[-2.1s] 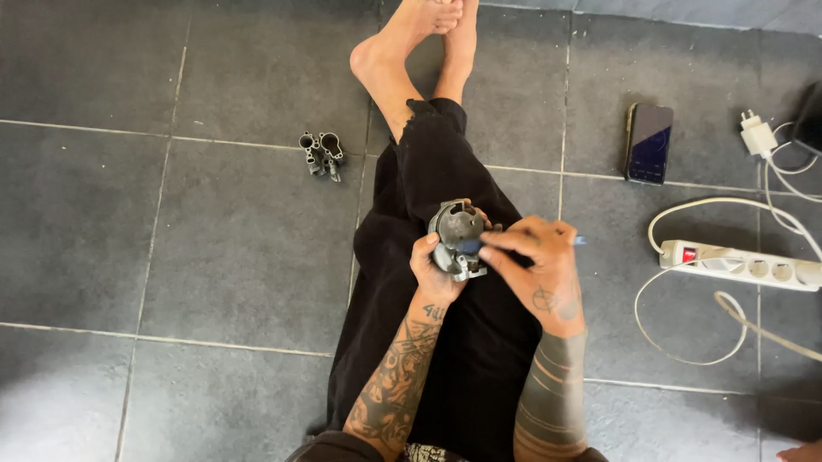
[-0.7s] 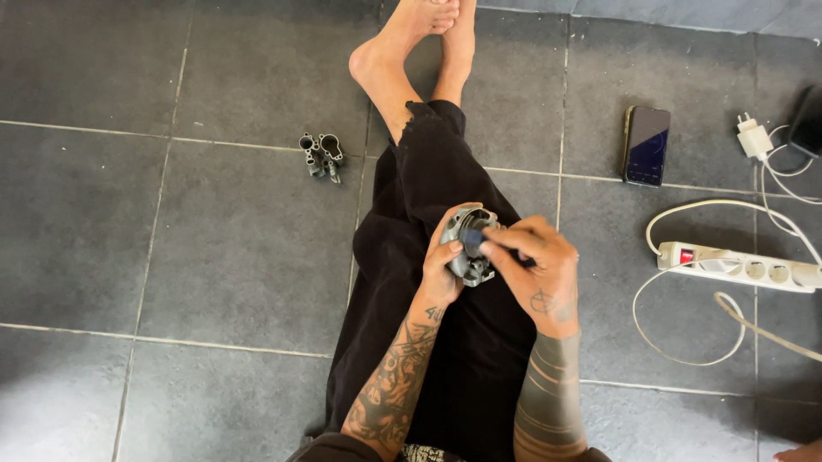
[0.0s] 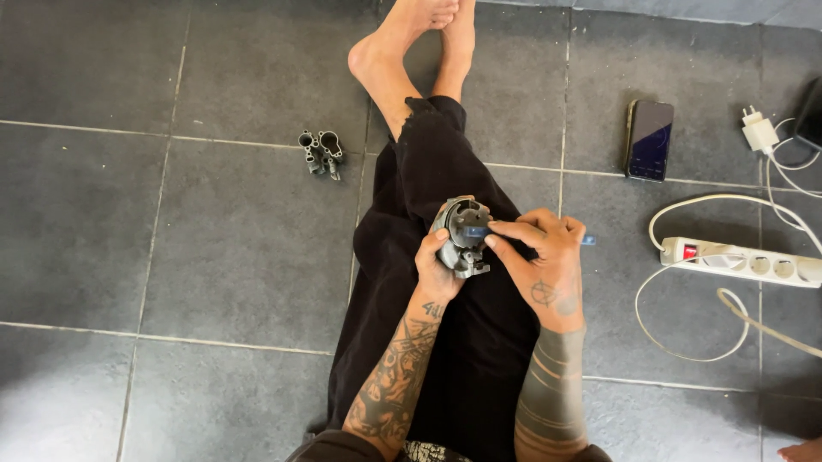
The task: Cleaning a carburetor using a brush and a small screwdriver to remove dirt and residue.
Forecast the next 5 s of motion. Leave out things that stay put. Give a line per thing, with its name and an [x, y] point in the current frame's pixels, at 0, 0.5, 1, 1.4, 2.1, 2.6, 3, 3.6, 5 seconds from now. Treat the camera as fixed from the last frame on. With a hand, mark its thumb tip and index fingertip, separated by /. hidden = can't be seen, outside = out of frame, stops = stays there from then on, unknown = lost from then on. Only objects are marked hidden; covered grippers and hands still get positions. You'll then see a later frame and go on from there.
left hand: [444, 232]/[467, 199] [439, 224]/[465, 196] [434, 220]/[468, 201] [432, 221]/[471, 201] [433, 230]/[472, 204] [448, 235]/[471, 203] [454, 241]/[476, 198] [463, 245]/[480, 199] [445, 234]/[467, 196]
right hand: [486, 238]/[491, 229] [487, 237]/[492, 230] [490, 238]/[493, 230] [478, 249]/[482, 242] [496, 232]/[497, 224] [504, 228]/[507, 219] [480, 239]/[482, 226] [500, 227]/[503, 216] [489, 239]/[493, 228]

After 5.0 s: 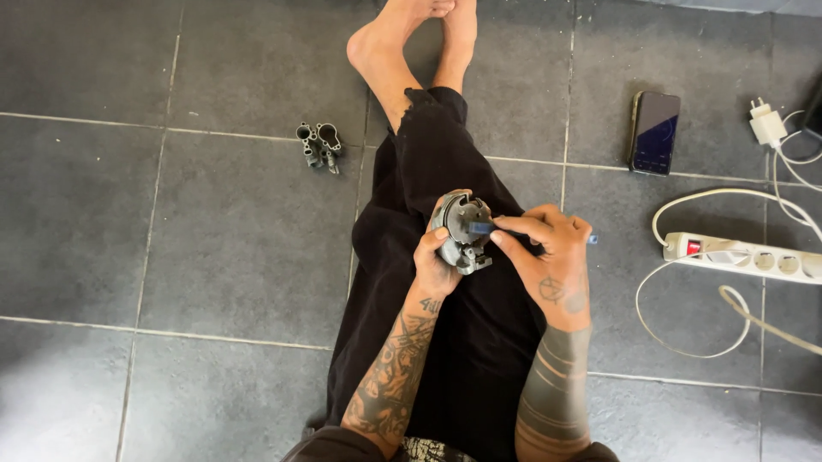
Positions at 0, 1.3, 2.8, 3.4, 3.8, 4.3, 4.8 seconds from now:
left hand: [444, 229]/[467, 190] [440, 220]/[469, 195] [429, 209]/[468, 190] [445, 226]/[469, 192] [454, 231]/[471, 191] [467, 237]/[480, 191] [471, 243]/[483, 193]
right hand: [489, 235]/[494, 224] [501, 242]/[503, 232] [493, 230]/[496, 218] [486, 232]/[489, 223] [503, 219]/[505, 210] [491, 227]/[494, 216] [496, 228]/[501, 216]

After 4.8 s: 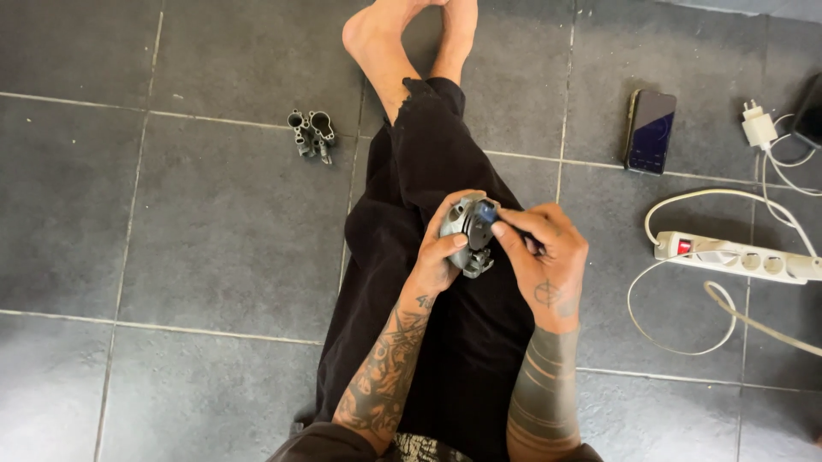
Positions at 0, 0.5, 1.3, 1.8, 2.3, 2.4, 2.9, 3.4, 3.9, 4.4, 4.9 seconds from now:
blue and black toothbrush: [525, 235] [520, 235] [525, 236] [534, 238] [527, 235] [518, 242] [507, 243] [515, 239] [531, 232] [511, 240] [528, 233]
left hand: [470, 240]/[482, 189] [471, 242]/[482, 191] [477, 244]/[487, 192] [461, 235]/[478, 188] [449, 229]/[475, 187] [444, 225]/[472, 188] [442, 225]/[471, 189] [442, 214]/[472, 188] [433, 206]/[469, 192] [431, 208]/[471, 195] [446, 225]/[472, 192]
right hand: [496, 225]/[501, 213] [489, 222]/[494, 212] [494, 222]/[498, 212] [503, 226]/[510, 215] [498, 227]/[503, 214] [484, 232]/[489, 221] [473, 246]/[475, 232] [481, 241]/[483, 232] [498, 230]/[503, 220] [475, 243]/[476, 233] [498, 228]/[499, 217]

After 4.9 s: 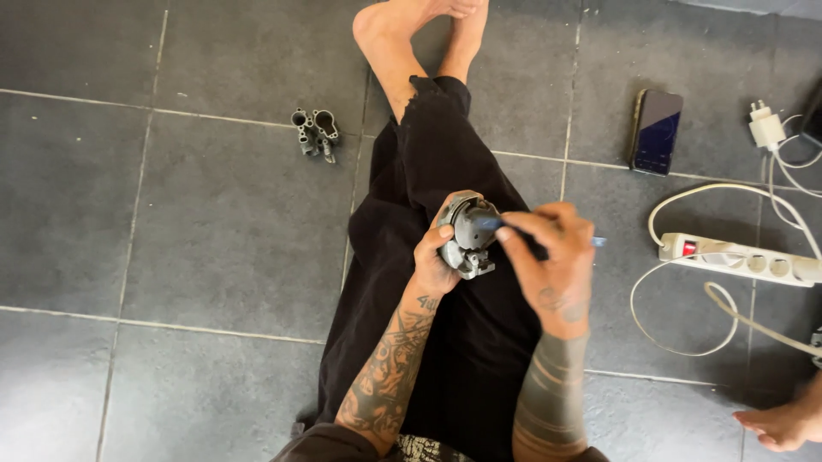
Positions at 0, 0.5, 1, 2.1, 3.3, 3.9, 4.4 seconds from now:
blue and black toothbrush: [533, 234] [542, 226] [510, 243] [542, 237] [516, 241] [525, 238] [492, 256]
right hand: [503, 228]/[504, 217] [513, 217]/[517, 207] [478, 237]/[483, 224] [506, 233]/[510, 224] [482, 232]/[484, 225] [494, 221]/[497, 216] [461, 251]/[463, 238]

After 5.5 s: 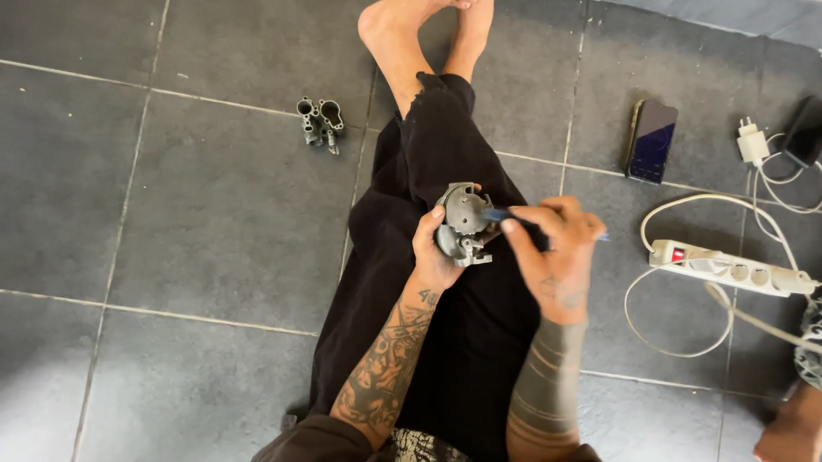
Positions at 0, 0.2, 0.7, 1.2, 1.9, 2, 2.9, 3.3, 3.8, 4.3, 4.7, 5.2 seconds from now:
round gray metal carburetor part: [464, 223] [465, 220] [468, 228] [473, 228] [489, 234] [497, 235] [508, 238] [517, 245] [523, 247] [523, 246] [517, 244] [514, 234]
blue and black toothbrush: [537, 225] [504, 237] [542, 226] [513, 239] [559, 225] [568, 237] [578, 239] [585, 245] [593, 244] [592, 245] [578, 252] [560, 244]
left hand: [437, 200]/[480, 187] [437, 200]/[479, 184] [447, 212]/[482, 185] [459, 218]/[483, 183] [508, 248]/[509, 198] [517, 257]/[514, 204] [530, 266]/[521, 206] [533, 276]/[530, 212] [537, 280]/[535, 217] [540, 276]/[534, 213] [537, 273]/[529, 211] [540, 257]/[514, 201]
right hand: [504, 222]/[511, 215] [464, 242]/[472, 230] [507, 222]/[515, 214] [483, 231]/[490, 221] [535, 213]/[540, 204] [538, 218]/[543, 212] [549, 226]/[556, 219] [558, 231]/[562, 223] [562, 231]/[567, 224] [563, 232]/[570, 224] [542, 239]/[547, 230] [539, 229]/[537, 219]

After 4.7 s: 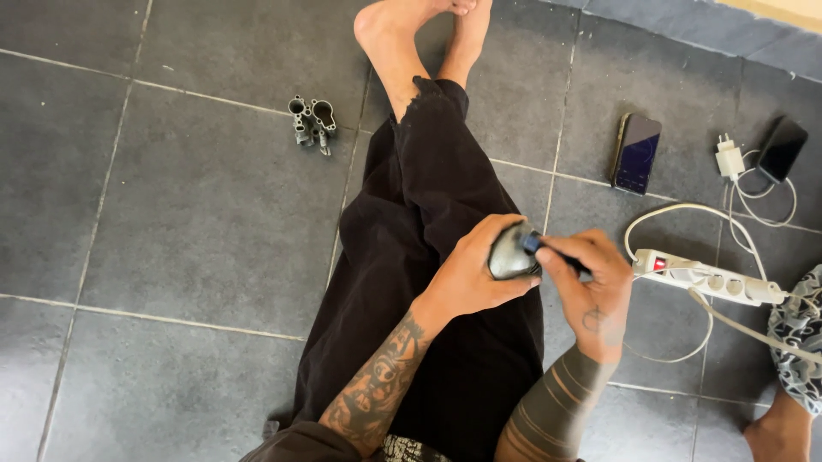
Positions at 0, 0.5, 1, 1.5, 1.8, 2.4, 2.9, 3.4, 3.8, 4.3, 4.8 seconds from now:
round gray metal carburetor part: [514, 253] [510, 243] [517, 243] [517, 246] [519, 247] [498, 246] [491, 244] [472, 233] [455, 229] [464, 242] [473, 235]
blue and black toothbrush: [573, 263] [556, 255] [574, 257] [575, 246] [580, 247] [572, 256] [566, 254] [543, 250] [519, 258] [536, 257] [524, 257]
left hand: [533, 283]/[526, 220] [536, 267]/[511, 210] [540, 270]/[513, 211] [539, 271]/[517, 212] [539, 274]/[519, 213] [510, 239]/[506, 208] [503, 229]/[508, 210] [448, 201]/[472, 196] [430, 201]/[472, 200] [443, 216]/[495, 210] [454, 229]/[493, 221]
right hand: [538, 249]/[543, 240] [536, 239]/[535, 229] [546, 239]/[551, 228] [557, 232]/[559, 222] [563, 233]/[565, 224] [544, 245]/[546, 236] [541, 244]/[541, 234] [514, 244]/[515, 237] [494, 251]/[493, 243] [509, 252]/[518, 244] [494, 251]/[501, 242]

